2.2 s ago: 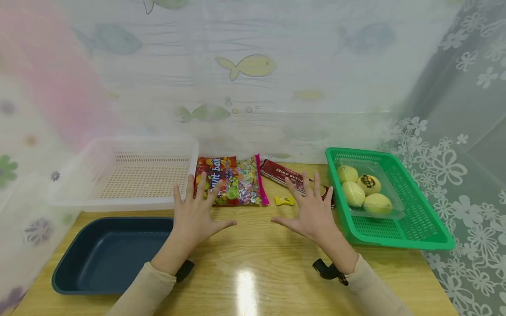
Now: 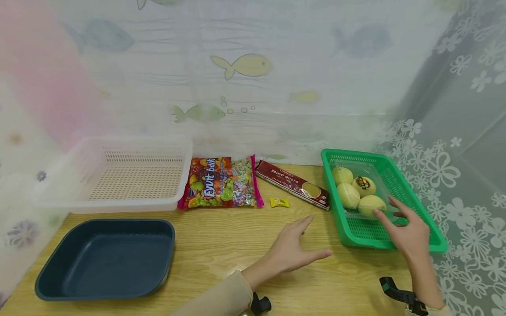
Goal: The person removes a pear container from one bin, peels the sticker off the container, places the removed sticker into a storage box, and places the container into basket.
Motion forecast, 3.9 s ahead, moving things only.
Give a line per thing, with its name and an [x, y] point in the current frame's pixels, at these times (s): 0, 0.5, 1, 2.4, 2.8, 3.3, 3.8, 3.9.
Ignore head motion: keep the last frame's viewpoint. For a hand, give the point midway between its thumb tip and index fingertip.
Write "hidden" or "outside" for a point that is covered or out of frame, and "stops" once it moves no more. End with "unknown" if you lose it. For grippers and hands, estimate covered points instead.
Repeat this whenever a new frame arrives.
left hand: [320, 230] [338, 230] [348, 225] [348, 221] stops
right hand: [379, 203] [387, 198] [394, 196] [382, 196] [384, 198] [387, 198] [390, 198] [391, 197]

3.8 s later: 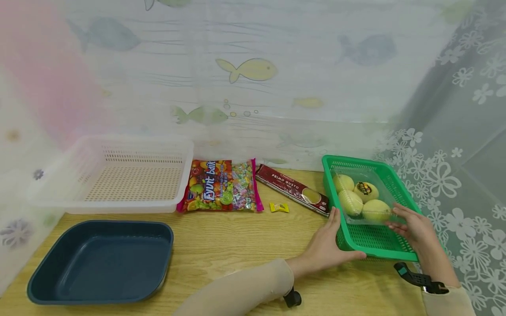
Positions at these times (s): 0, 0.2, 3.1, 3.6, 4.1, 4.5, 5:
clear plastic container of pears: [363, 197] [365, 195] [370, 223] [363, 214] [355, 205] [348, 203] [341, 203]
black and gold sticker: [364, 188] [367, 187] [375, 206] [366, 197] [357, 189] [352, 191] [346, 193]
left hand: [348, 228] [348, 227] [331, 189] [322, 188] [316, 186] [312, 188] [306, 195]
right hand: [390, 205] [391, 204] [417, 223] [413, 219] [404, 215] [384, 223] [378, 223]

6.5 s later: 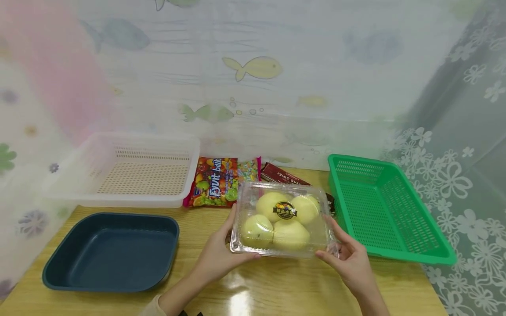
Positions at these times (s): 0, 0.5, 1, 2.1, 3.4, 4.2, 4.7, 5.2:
clear plastic container of pears: [284, 220] [269, 227] [267, 233] [262, 237] stops
black and gold sticker: [285, 211] [270, 217] [267, 223] [264, 228] stops
left hand: [245, 226] [232, 236] [230, 241] [228, 243] [230, 238] [236, 238] stops
right hand: [319, 234] [303, 238] [299, 244] [294, 248] [301, 240] [283, 215] [269, 226] [268, 229]

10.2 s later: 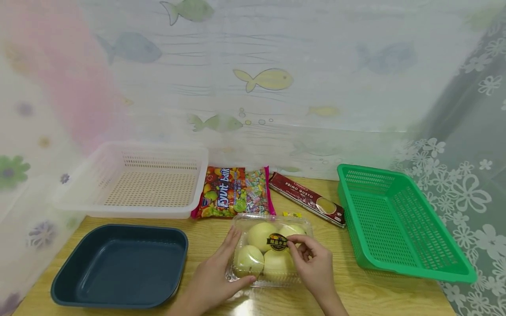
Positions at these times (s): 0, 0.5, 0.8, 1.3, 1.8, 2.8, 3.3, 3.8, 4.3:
black and gold sticker: [277, 241] [277, 242] [277, 242] [278, 241] [278, 238] [269, 232] [257, 229] [241, 223] [215, 227]
left hand: [246, 250] [232, 238] [205, 229] [144, 226] [78, 238] [80, 270] [80, 274] stops
right hand: [284, 242] [284, 242] [284, 242] [284, 241] [285, 238] [276, 231] [265, 227] [249, 221] [223, 223]

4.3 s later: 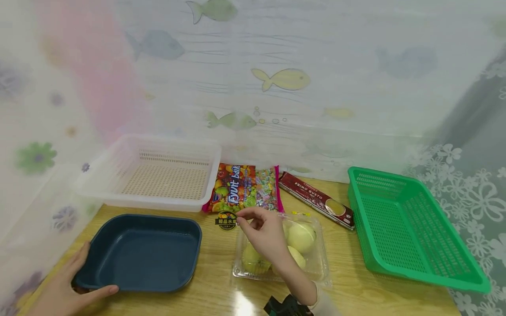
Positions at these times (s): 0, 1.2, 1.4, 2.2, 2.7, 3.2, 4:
black and gold sticker: [226, 221] [174, 233] [167, 233] [147, 245] stops
right hand: [234, 218] [183, 227] [175, 228] [155, 238] [157, 240] [155, 243] [153, 246]

